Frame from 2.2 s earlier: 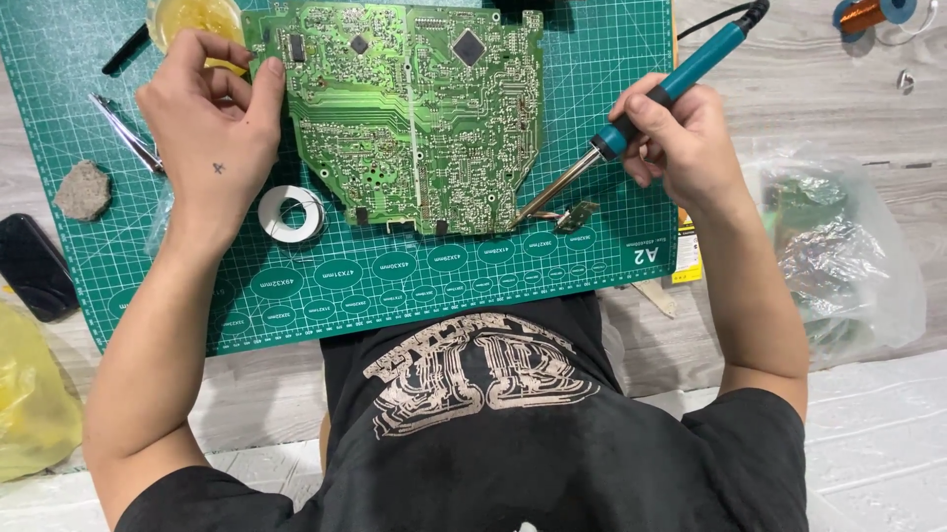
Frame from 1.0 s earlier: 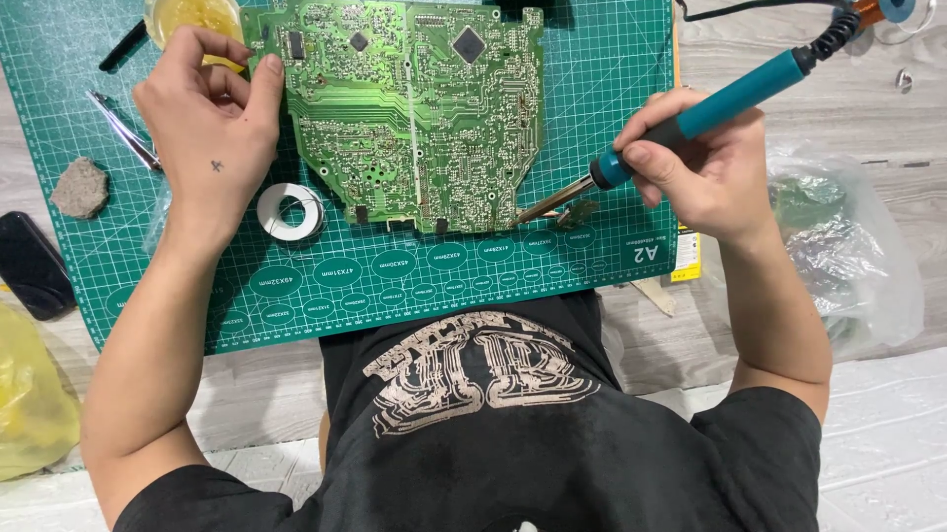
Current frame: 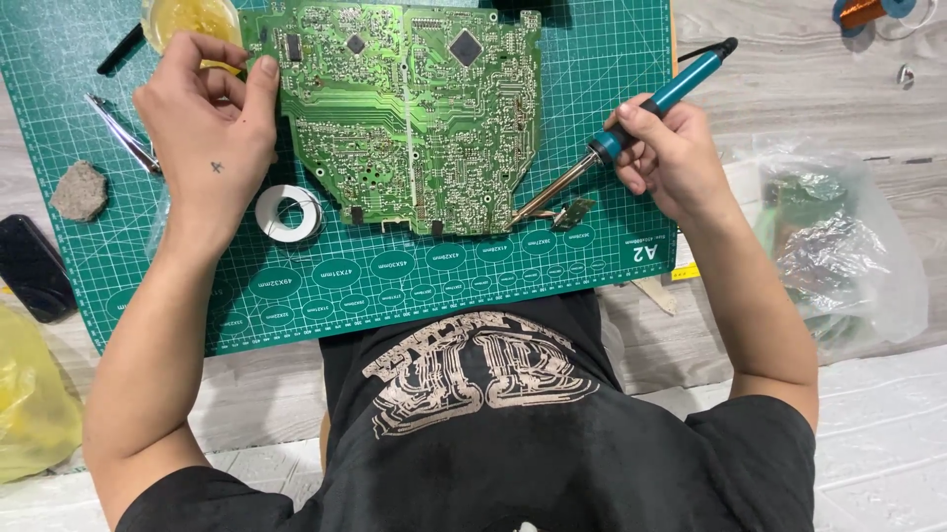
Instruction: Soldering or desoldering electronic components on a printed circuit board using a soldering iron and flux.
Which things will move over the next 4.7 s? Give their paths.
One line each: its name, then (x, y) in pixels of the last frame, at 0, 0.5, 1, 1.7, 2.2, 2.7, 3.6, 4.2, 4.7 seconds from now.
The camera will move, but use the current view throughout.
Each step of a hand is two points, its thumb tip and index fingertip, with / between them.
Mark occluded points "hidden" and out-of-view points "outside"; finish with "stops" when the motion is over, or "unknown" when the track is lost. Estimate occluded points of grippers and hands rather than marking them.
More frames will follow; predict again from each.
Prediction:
teal-handled soldering iron: (629, 129) (642, 129) (639, 136) (669, 168) (672, 175) (671, 189) (662, 154) (678, 155) (686, 157)
left hand: (262, 62)/(245, 66) (264, 61)/(246, 64) (262, 64)/(244, 62) (263, 61)/(245, 64) (263, 60)/(245, 63) (265, 63)/(245, 63) (259, 59)/(245, 65) (245, 48)/(243, 54) (242, 42)/(238, 59)
right hand: (628, 110)/(615, 127) (642, 107)/(633, 122) (638, 122)/(630, 133) (656, 164)/(657, 161) (646, 178)/(650, 166) (638, 191)/(644, 178) (687, 134)/(667, 143) (705, 135)/(679, 145) (720, 132)/(691, 141)

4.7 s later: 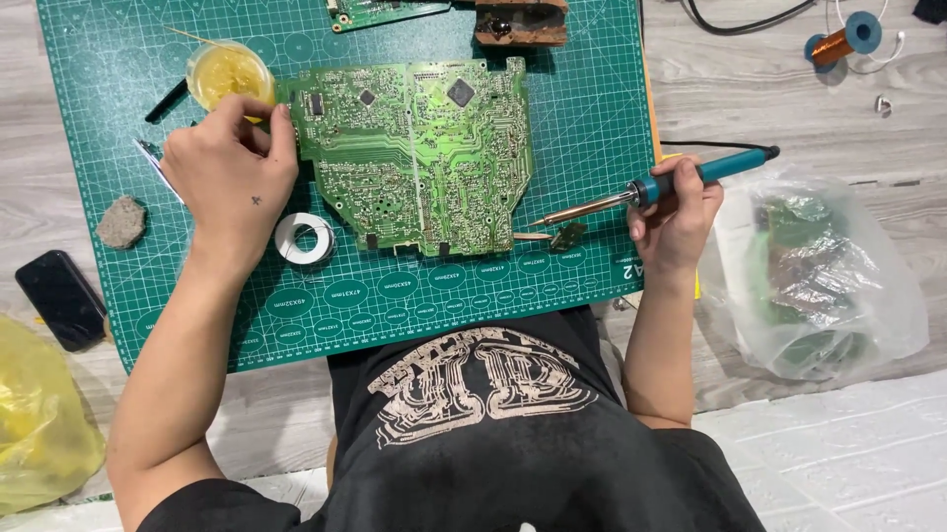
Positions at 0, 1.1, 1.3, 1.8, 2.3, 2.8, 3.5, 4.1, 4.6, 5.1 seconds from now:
teal-handled soldering iron: (660, 186) (639, 193) (637, 194) (642, 214) (642, 217) (644, 223) (663, 211) (651, 186) stops
right hand: (687, 163)/(663, 172) (647, 178)/(638, 187) (647, 180)/(639, 187) (652, 212)/(642, 203) (651, 215)/(643, 206) (650, 224)/(640, 214) (678, 209)/(661, 205) (672, 177)/(651, 174) (661, 176)/(643, 171) (659, 175)/(643, 168)

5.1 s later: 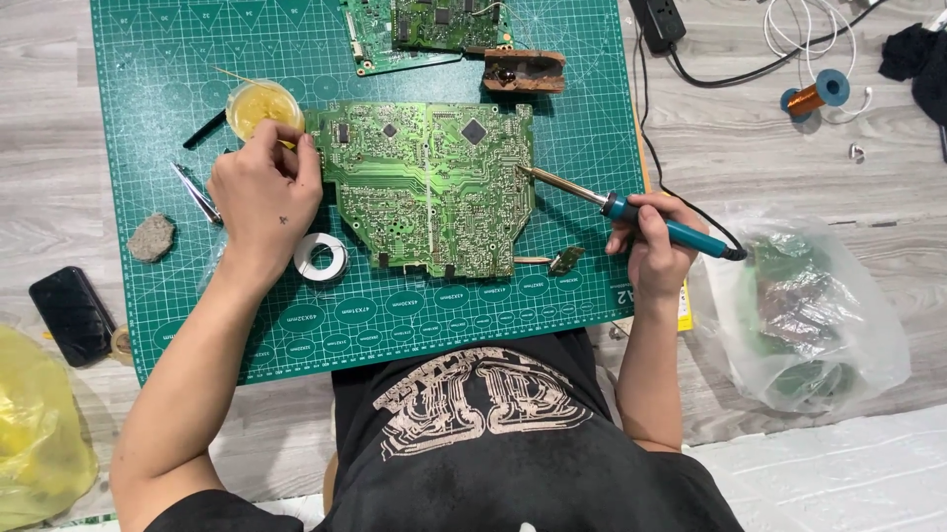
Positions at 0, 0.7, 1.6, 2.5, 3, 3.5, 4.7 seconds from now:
teal-handled soldering iron: (635, 216) (633, 216) (620, 236) (627, 241) (634, 239) stops
right hand: (646, 210)/(631, 203) (643, 212)/(629, 207) (629, 234)/(618, 231) (642, 237)/(628, 237) (649, 236)/(639, 234) stops

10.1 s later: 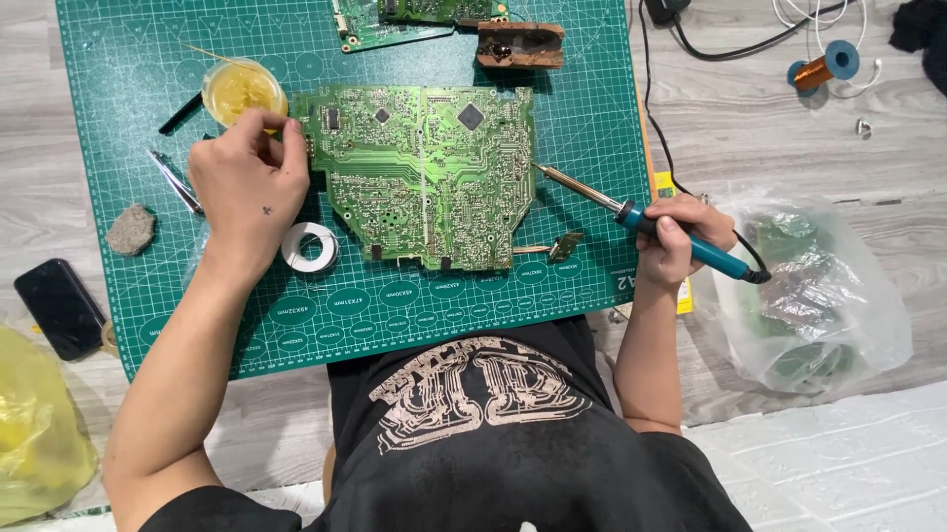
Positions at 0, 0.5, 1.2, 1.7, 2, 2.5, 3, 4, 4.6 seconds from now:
large green circuit board with angled corners: (425, 177) (426, 177) (436, 234) stops
right hand: (664, 219)/(652, 218) (667, 220)/(654, 219) (671, 239)/(663, 228) (675, 241)/(665, 234) (678, 235)/(661, 228) (687, 232)/(669, 229) (691, 228)/(675, 220) (689, 225)/(673, 217) (682, 225)/(672, 217)

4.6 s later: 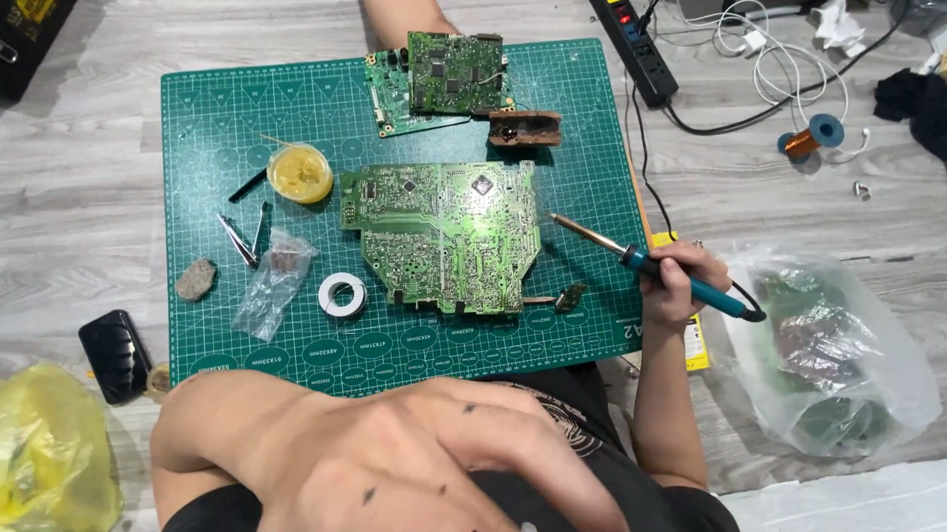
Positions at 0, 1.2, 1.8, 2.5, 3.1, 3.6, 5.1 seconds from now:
teal-handled soldering iron: (651, 267) (644, 124) (638, 124) (650, 134) (642, 133) stops
large green circuit board with angled corners: (442, 236) (442, 236) (447, 251) (443, 268) (447, 267) (446, 264) (441, 262)
left hand: outside (429, 216)/(419, 154) (435, 227)/(412, 145) (437, 234)/(415, 165) (438, 232)/(417, 165) (435, 236)/(413, 161) (433, 235)/(411, 160)
right hand: (667, 264)/(657, 257) (680, 83)/(643, 115) (656, 85)/(630, 117) (689, 90)/(654, 124) (672, 92)/(645, 126) (663, 94)/(650, 116) (656, 98)/(643, 123)

